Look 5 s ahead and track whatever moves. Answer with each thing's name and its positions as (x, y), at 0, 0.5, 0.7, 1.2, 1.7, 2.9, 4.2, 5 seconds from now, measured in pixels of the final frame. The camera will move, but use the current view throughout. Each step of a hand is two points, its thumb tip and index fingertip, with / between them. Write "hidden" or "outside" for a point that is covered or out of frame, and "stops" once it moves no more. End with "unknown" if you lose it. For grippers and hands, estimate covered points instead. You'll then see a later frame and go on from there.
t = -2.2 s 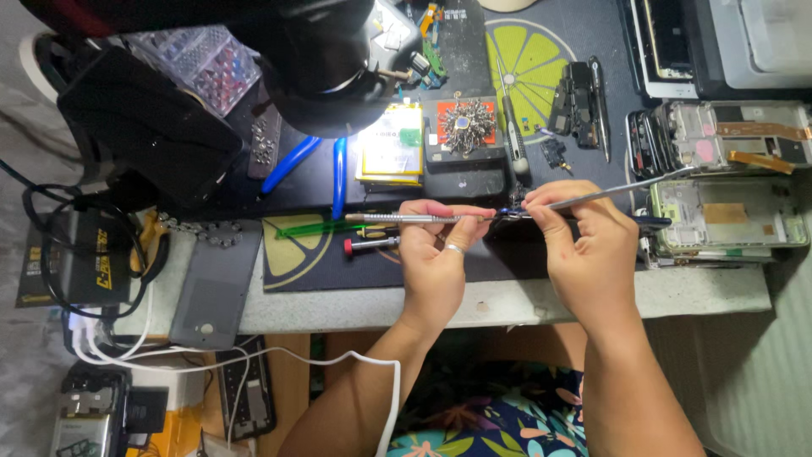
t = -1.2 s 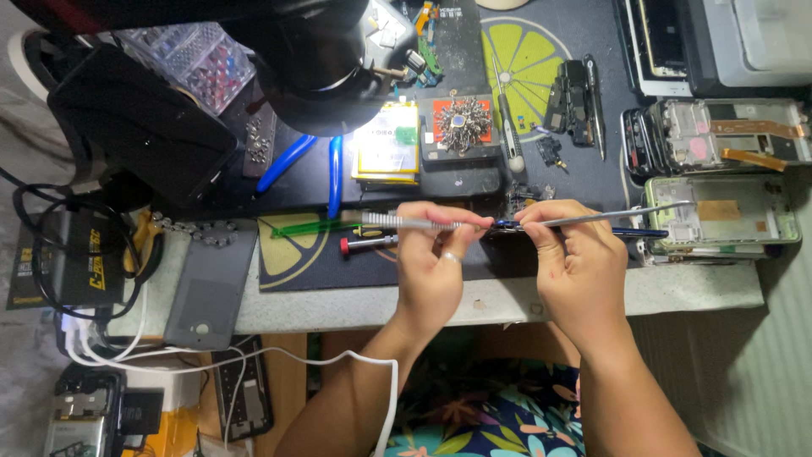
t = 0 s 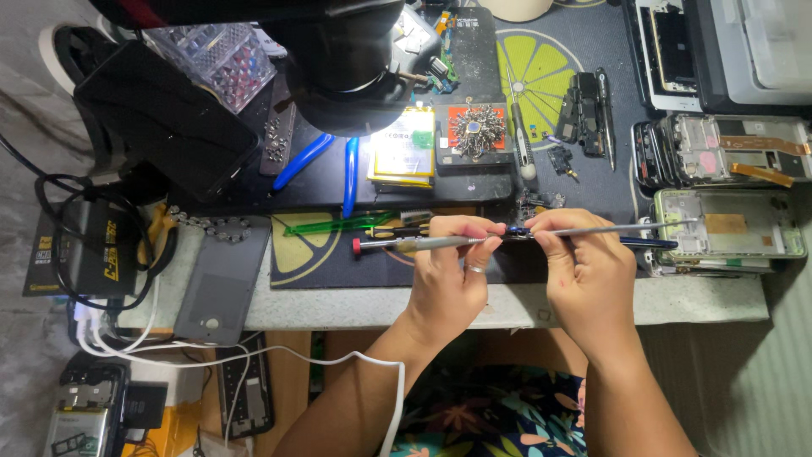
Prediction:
silver craft knife with brass end: (438, 242) (441, 240) (439, 238) (436, 235) (434, 238) (424, 242) (423, 234) (428, 230)
long thin metal pry tool: (613, 228) (611, 229) (610, 227) (606, 232) (603, 238) (595, 238) (588, 229) (598, 235)
left hand: (495, 239)/(479, 230) (497, 238)/(479, 228) (494, 236)/(479, 229) (493, 236)/(481, 228) (492, 236)/(479, 230) (480, 239)/(461, 233) (482, 234)/(467, 226) (483, 237)/(461, 226)

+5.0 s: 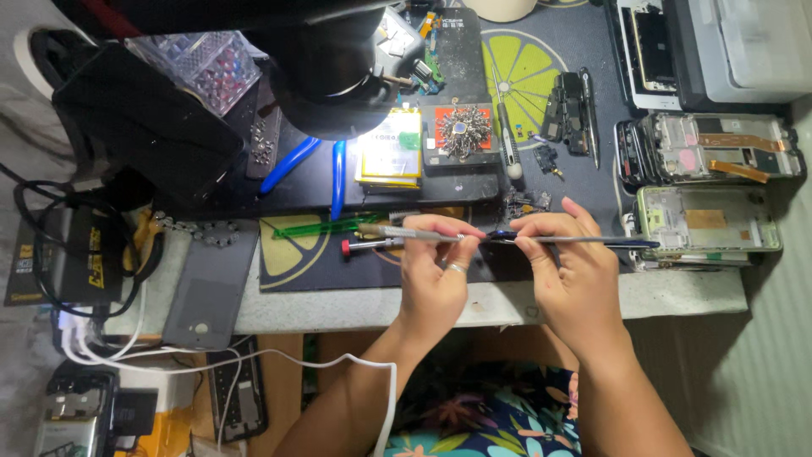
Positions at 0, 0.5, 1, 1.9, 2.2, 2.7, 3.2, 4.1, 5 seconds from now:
dark blue smartphone: (506, 236) (523, 231) (553, 211) (551, 204) (548, 201) (550, 207) (550, 215) (546, 234) (570, 203)
silver craft knife with brass end: (419, 235) (407, 242) (415, 238) (455, 199) (449, 196) (443, 210) (445, 215) (430, 193) (479, 216)
long thin metal pry tool: (584, 239) (577, 213) (656, 204) (688, 199) (668, 211) (686, 290) (691, 301) (701, 272) (681, 243)
left hand: (472, 241)/(451, 230) (458, 258)/(445, 247) (460, 259)/(454, 241) (511, 192)/(513, 182) (506, 183)/(509, 171) (503, 191)/(511, 173) (505, 197)/(512, 180) (492, 204)/(497, 190) (516, 194)/(523, 177)
right hand: (522, 235)/(528, 233) (528, 220)/(530, 217) (588, 207)/(592, 205) (621, 192)/(613, 185) (607, 197)/(611, 193) (593, 240)/(619, 232) (593, 245)/(618, 237) (620, 236)/(626, 233) (641, 222)/(659, 218)

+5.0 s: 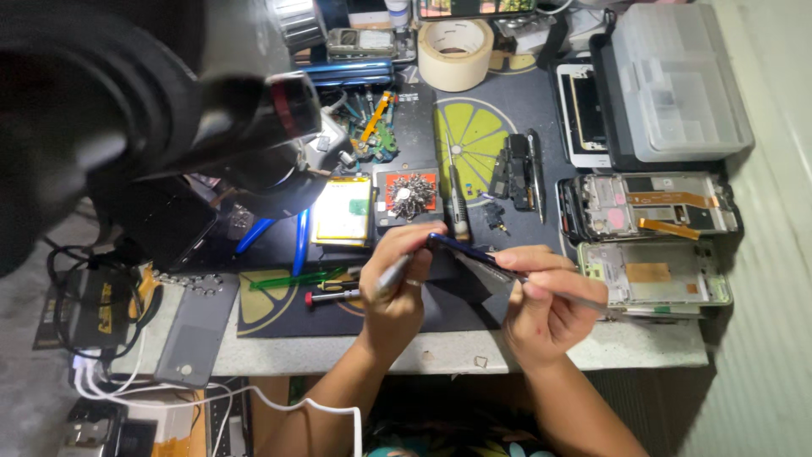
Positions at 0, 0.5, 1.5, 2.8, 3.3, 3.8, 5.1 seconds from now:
dark blue smartphone: (473, 261) (467, 275) (484, 285) (504, 267) (506, 238) (501, 244) (519, 238)
silver craft knife with brass end: (395, 274) (369, 352) (412, 310) (422, 302) (434, 291) (437, 257) (461, 302)
long thin metal pry tool: (571, 297) (608, 329) (600, 323) (599, 273) (637, 203) (613, 185) (634, 228)
left hand: (428, 254)/(432, 239) (431, 321)/(411, 309) (459, 301)/(438, 277) (480, 285)/(464, 265) (475, 244)/(476, 242) (487, 229)/(479, 220) (489, 270)/(485, 243)
right hand: (535, 278)/(553, 274) (525, 298)/(534, 289) (529, 294)/(541, 288) (561, 262)/(579, 257) (578, 204)/(582, 201) (565, 187)/(567, 184) (562, 226)/(570, 223)

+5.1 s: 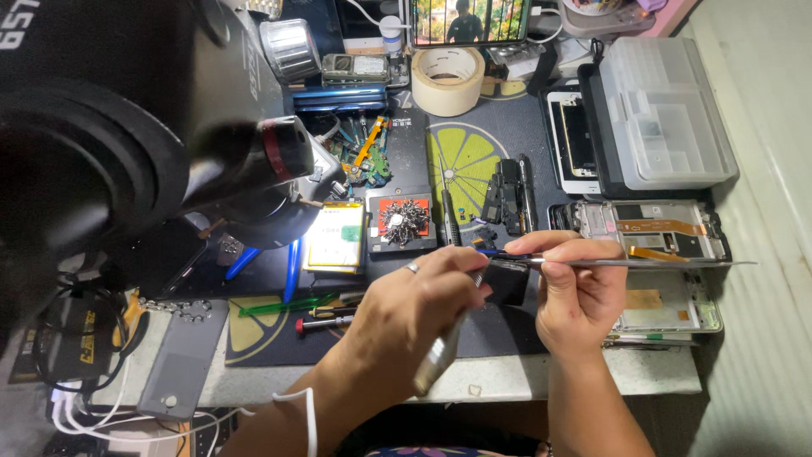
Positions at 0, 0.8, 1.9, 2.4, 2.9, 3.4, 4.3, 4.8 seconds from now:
dark blue smartphone: (506, 273) (490, 285) (508, 267) (510, 272) (520, 277) (516, 279) (514, 282) (508, 280)
silver craft knife with brass end: (445, 343) (437, 312) (481, 325) (484, 330) (488, 332) (494, 330) stops
long thin metal pry tool: (622, 263) (600, 281) (637, 271) (642, 265) (665, 269) (696, 286) (591, 315) (556, 321)
left hand: (475, 307)/(470, 283) (452, 295)/(451, 280) (487, 334)/(470, 291) (470, 336)/(474, 299) (464, 334)/(473, 297) (465, 334)/(474, 297) (472, 333)/(478, 298) (474, 336)/(478, 303)
right hand: (550, 258)/(558, 255) (520, 272)/(535, 268) (570, 248)/(582, 248) (578, 247)/(588, 248) (602, 255)/(605, 251) (621, 270)/(618, 276) (535, 304)/(542, 302) (520, 331)/(505, 309)

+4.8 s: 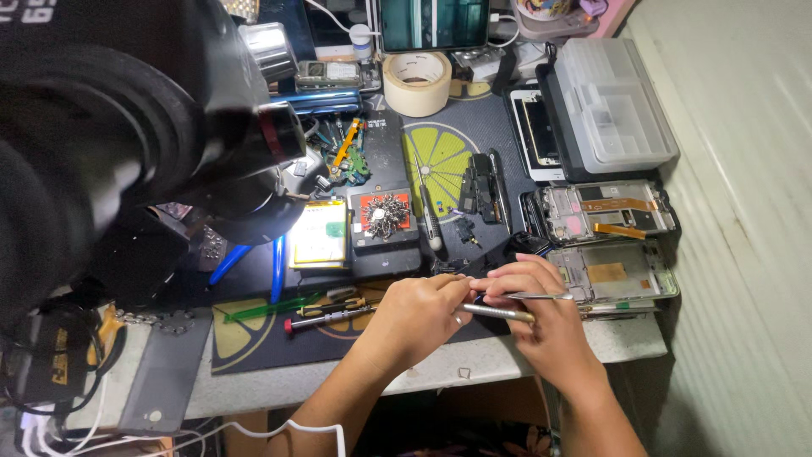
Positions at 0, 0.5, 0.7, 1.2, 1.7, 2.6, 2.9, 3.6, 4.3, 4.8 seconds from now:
dark blue smartphone: (495, 263) (483, 274) (481, 277) (463, 322) (447, 303) (450, 304) (446, 296) (441, 294) (432, 275) (430, 282)
silver craft knife with brass end: (490, 311) (425, 315) (437, 323) (452, 378) (440, 362) (439, 369) (448, 394) (432, 396) (377, 343) (375, 320)
long thin metal pry tool: (543, 296) (531, 297) (538, 308) (583, 329) (574, 349) (494, 439) (479, 429) (552, 314) (495, 309) (489, 315)
left hand: (467, 321)/(468, 289) (445, 331)/(425, 289) (438, 335)/(428, 298) (429, 329)/(440, 303) (451, 313)/(420, 280) (452, 356)/(448, 293) (434, 354)/(444, 313) (405, 347)/(429, 310) (384, 298)/(390, 289) (405, 302)/(389, 297)
right hand: (510, 310)/(496, 289) (482, 293)/(488, 294) (486, 297)/(491, 299) (525, 320)/(541, 316) (527, 335)/(546, 326) (460, 386)/(471, 384) (449, 384)/(465, 385) (526, 304)/(526, 291) (473, 270)/(477, 265) (465, 268)/(469, 262)

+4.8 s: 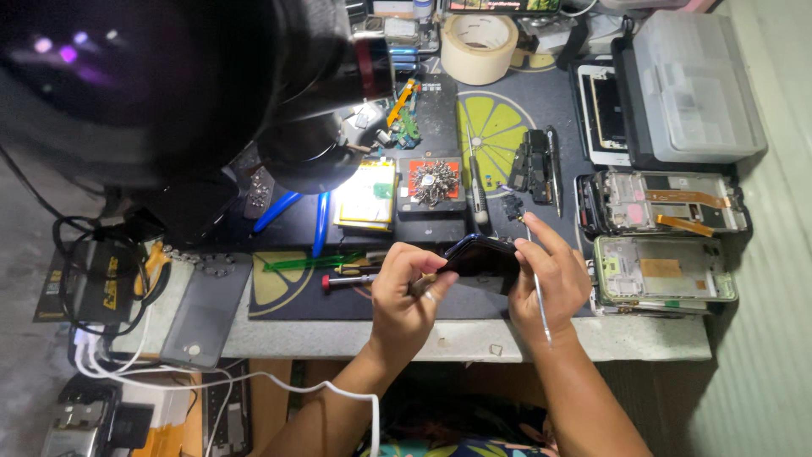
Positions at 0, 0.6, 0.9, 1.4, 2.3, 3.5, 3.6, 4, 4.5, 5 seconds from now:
dark blue smartphone: (481, 255) (481, 257) (489, 261) (486, 277) (477, 284) (481, 289) (480, 289) (477, 284) stops
silver craft knife with brass end: (420, 287) (449, 309) (464, 320) (468, 342) (448, 344) (459, 352) (459, 352) (455, 345) (447, 337) (442, 333)
long thin metal pry tool: (539, 294) (659, 268) (664, 283) (667, 308) (634, 327) (611, 284) (603, 280) (613, 266) (645, 303) (646, 306)
left hand: (451, 273)/(438, 265) (451, 270)/(448, 266) (456, 273)/(455, 270) (454, 290)/(460, 284) (450, 296)/(449, 283) (451, 302)/(456, 287) (452, 304)/(455, 287) (454, 294)/(453, 286) (447, 288)/(448, 283) (444, 286)/(445, 281)
right hand: (519, 245)/(525, 239) (628, 267)/(621, 258) (600, 269)/(601, 266) (596, 294)/(593, 288) (572, 302)/(569, 299) (572, 287)/(568, 283) (574, 286)/(568, 281) (615, 270)/(599, 264) (594, 290)/(594, 286) (596, 290)/(592, 285)

